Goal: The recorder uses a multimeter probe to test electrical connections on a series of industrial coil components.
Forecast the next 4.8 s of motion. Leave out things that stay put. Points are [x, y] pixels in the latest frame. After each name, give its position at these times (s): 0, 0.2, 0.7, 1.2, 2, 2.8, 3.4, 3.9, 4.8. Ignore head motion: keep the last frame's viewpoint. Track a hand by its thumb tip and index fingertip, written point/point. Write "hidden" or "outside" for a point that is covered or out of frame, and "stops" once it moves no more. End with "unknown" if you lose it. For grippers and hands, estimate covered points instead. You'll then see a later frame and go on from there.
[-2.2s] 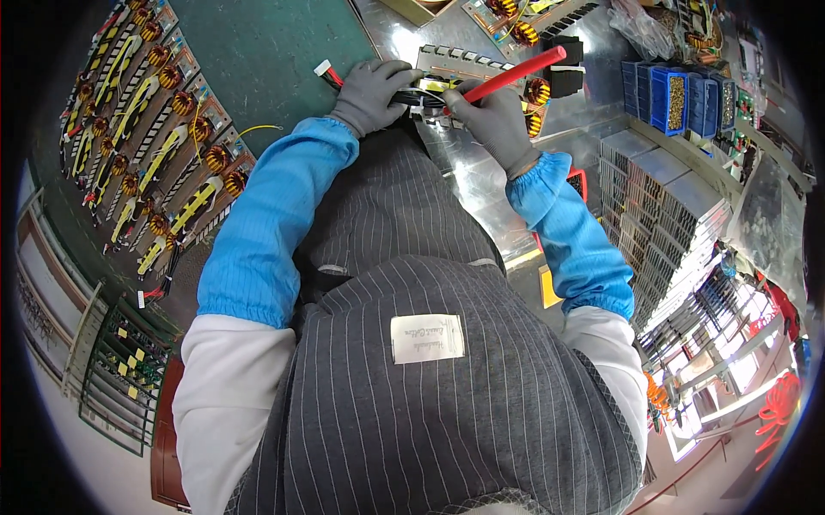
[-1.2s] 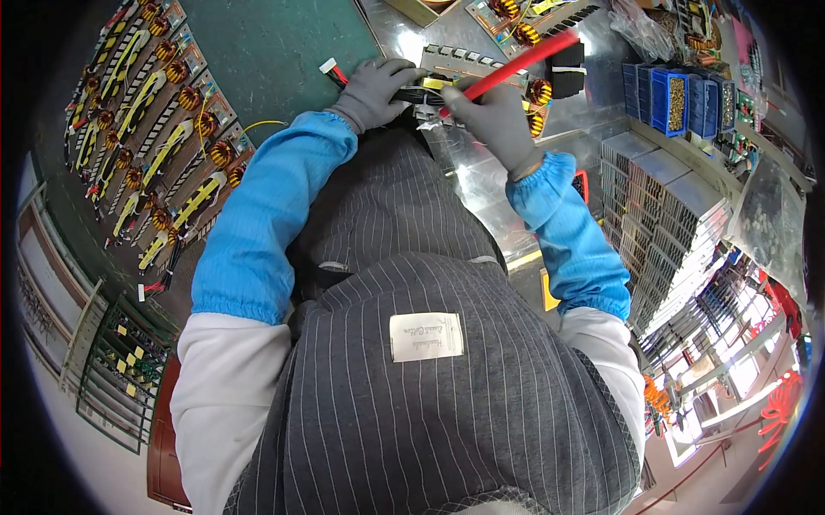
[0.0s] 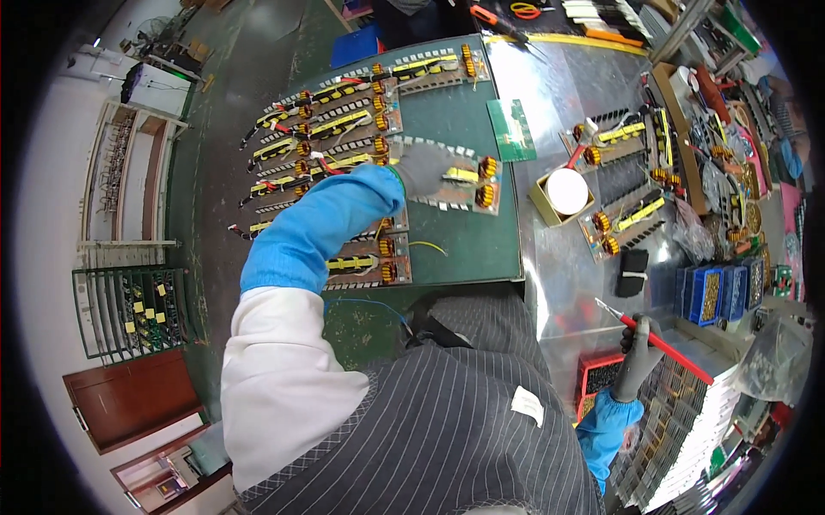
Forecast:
red-handled brush: [654, 340] [657, 335] [669, 319] [670, 317] [661, 335] [595, 253] [610, 303] [621, 387] [625, 369]
circuit board with coils and yellow transformers: [446, 174] [432, 130] [437, 114] [444, 109] [433, 103] stops
circuit board with coils and yellow transformers: [634, 216] [634, 216] [634, 216] [634, 216] [634, 216] [634, 216] [633, 263] [613, 284] [550, 293]
left hand: [441, 184]/[446, 169] [422, 137]/[431, 122] [430, 123]/[433, 106] [438, 119]/[439, 104] [508, 138]/[518, 116] [503, 244]/[499, 235] [588, 268]/[606, 250] [615, 279]/[618, 283] [553, 305]/[569, 294]
right hand: [645, 317]/[636, 319] [644, 311]/[636, 312] [652, 293]/[645, 298] [656, 292]/[648, 295] [651, 303]/[649, 299] [597, 250]/[603, 238] [608, 301]/[618, 288] [618, 372]/[634, 374] [627, 346]/[634, 332]

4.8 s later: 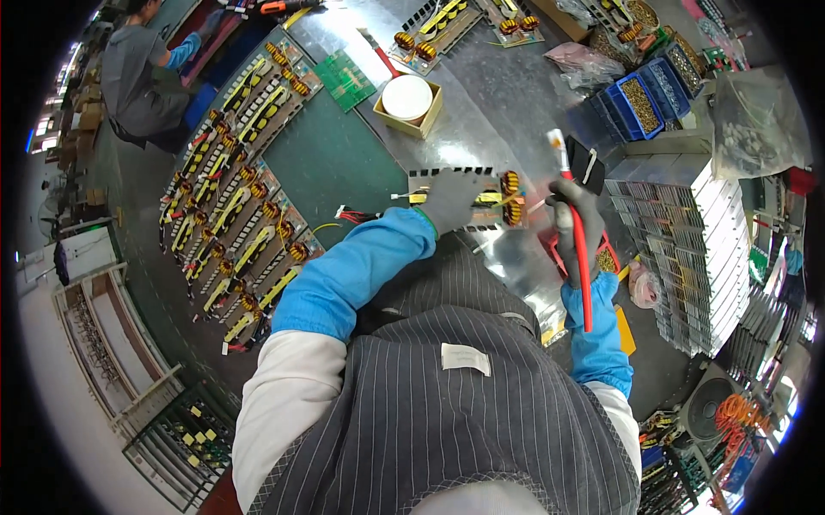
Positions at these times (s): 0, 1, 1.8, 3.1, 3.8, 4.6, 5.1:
red-handled brush: [577, 229] [558, 171] [517, 157] [520, 154] [529, 211] [516, 215] [516, 215]
circuit board with coils and yellow transformers: [464, 198] [461, 187] [455, 180] [463, 190] stops
left hand: [477, 208]/[486, 188] [468, 135]/[460, 97] [446, 202]/[445, 164] [454, 189]/[452, 179] [451, 185]/[450, 179] [432, 202]/[438, 189] [435, 201]/[438, 189]
right hand: [563, 205]/[565, 185] [538, 155]/[536, 140] [506, 147]/[497, 127] [509, 139]/[503, 119] [504, 194]/[505, 175] [498, 196]/[493, 179] [498, 197]/[493, 180]

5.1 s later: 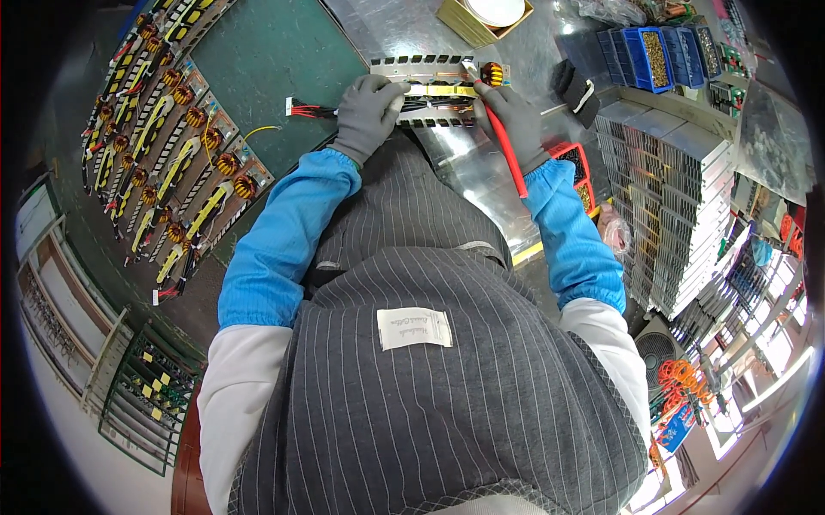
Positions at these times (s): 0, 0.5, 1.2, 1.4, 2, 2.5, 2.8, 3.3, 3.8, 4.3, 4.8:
red-handled brush: [499, 129] [500, 130] [489, 127] [492, 129] [482, 124] [473, 121] [476, 121] [478, 116] [467, 116] [452, 113] [473, 108]
left hand: [400, 100]/[406, 86] [396, 104]/[400, 87] [391, 111]/[392, 85] [388, 113]/[387, 84] [385, 118]/[387, 86] [388, 119]/[386, 85] [387, 119]/[387, 85] stops
right hand: [479, 104]/[477, 84] [475, 106]/[473, 85] [465, 102]/[464, 82] [469, 100]/[467, 80] [457, 96]/[454, 77] [443, 97]/[441, 78] [447, 95]/[440, 76] [442, 94]/[436, 76] [433, 88]/[428, 70] [421, 88]/[417, 71] [438, 73]/[434, 56]

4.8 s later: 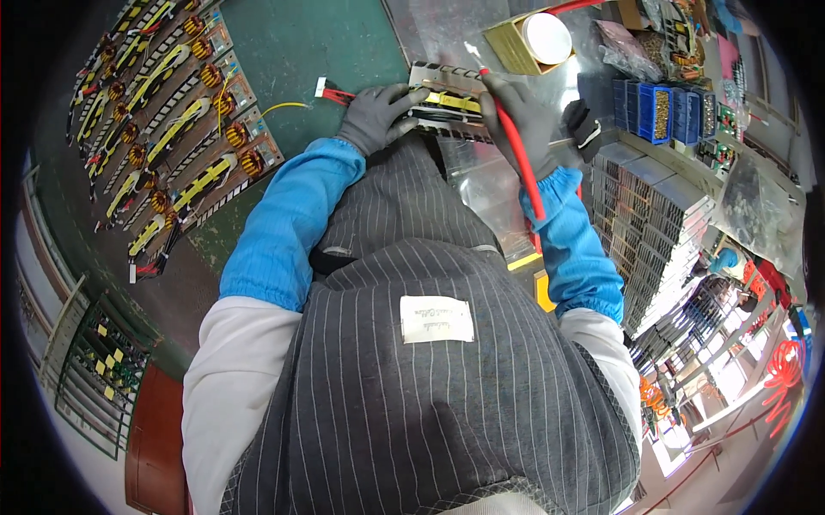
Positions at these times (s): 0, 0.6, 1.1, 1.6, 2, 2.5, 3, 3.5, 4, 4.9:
red-handled brush: [512, 134] [575, 89] [561, 104] [530, 141] [464, 136] [455, 141] [455, 141] [449, 142] [458, 138] [577, 82]
left hand: [415, 122]/[426, 91] [410, 124]/[420, 92] [407, 124]/[419, 92] [411, 122]/[421, 91] [415, 123]/[426, 91] [417, 124]/[428, 90] [412, 122]/[424, 89] [413, 125]/[417, 93] [415, 124]/[420, 92] [415, 103]/[429, 74]
right hand: [487, 94]/[489, 77] [557, 67]/[558, 50] [552, 80]/[555, 61] [505, 110]/[514, 91] [441, 109]/[443, 91] [435, 116]/[432, 94] [443, 119]/[434, 93] [426, 122]/[423, 94] [439, 111]/[434, 87] [562, 60]/[563, 50]

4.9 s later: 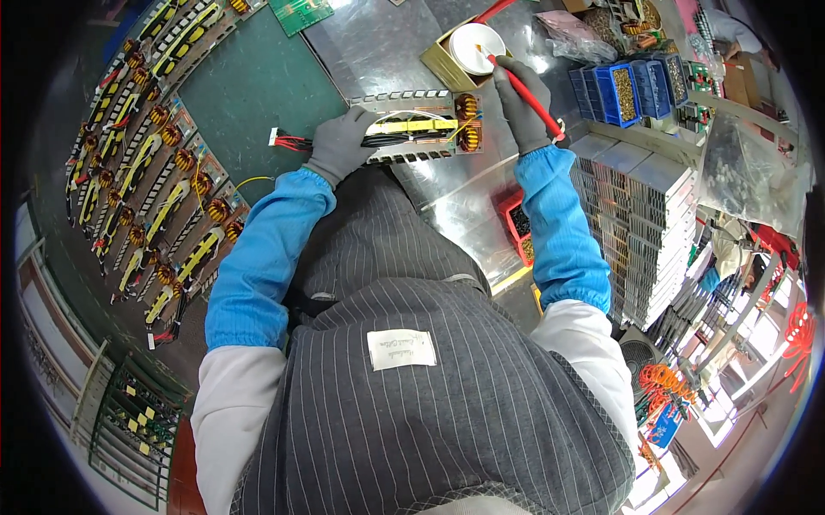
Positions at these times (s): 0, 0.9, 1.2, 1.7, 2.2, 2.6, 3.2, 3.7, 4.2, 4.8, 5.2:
red-handled brush: [521, 89] [504, 119] [562, 158] [521, 129] [544, 145] [556, 164] [519, 129] [505, 117] [487, 110] [482, 115] [481, 120]
left hand: [372, 148]/[378, 118] [368, 143]/[362, 117] [365, 139]/[361, 118] [359, 135]/[356, 122] [378, 154]/[380, 134] [432, 175]/[433, 150] [360, 148]/[359, 131] [332, 134]/[330, 119] stops
right hand: [499, 71]/[500, 60] [493, 111]/[486, 86] [529, 137]/[536, 126] [489, 126]/[484, 133] [517, 137]/[509, 144] [528, 154]/[519, 155] [488, 125]/[485, 136] [466, 127]/[469, 128] [460, 130]/[463, 129] [449, 131]/[452, 131] [441, 133]/[445, 134]

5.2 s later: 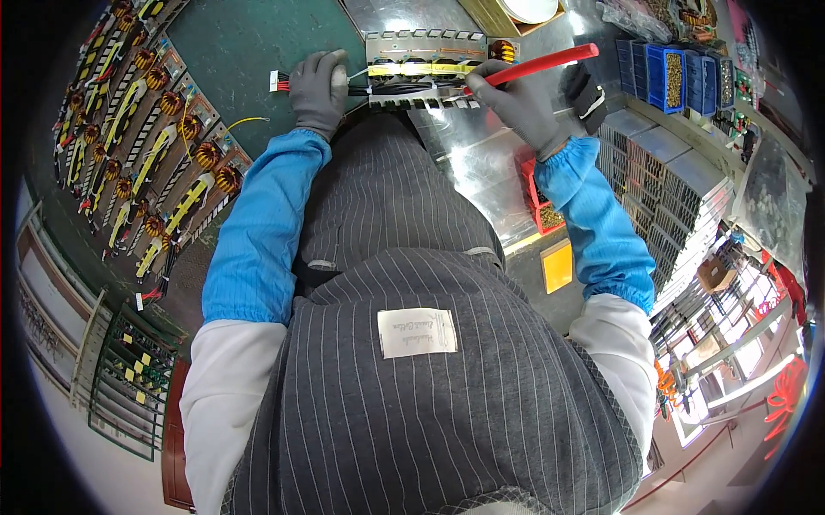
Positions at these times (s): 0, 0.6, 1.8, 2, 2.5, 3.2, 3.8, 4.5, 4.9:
red-handled brush: [518, 71] [516, 75] [491, 104] [488, 101] [506, 98] [584, 113] [545, 49] [573, 120] [514, 104]
right hand: [470, 79]/[474, 80] [462, 82]/[465, 82] [443, 99]/[444, 96] [438, 99]/[441, 97] [444, 104]/[447, 101] [504, 87]/[504, 75] [532, 30]/[529, 11] [550, 79]/[557, 61] [468, 93]/[457, 93]

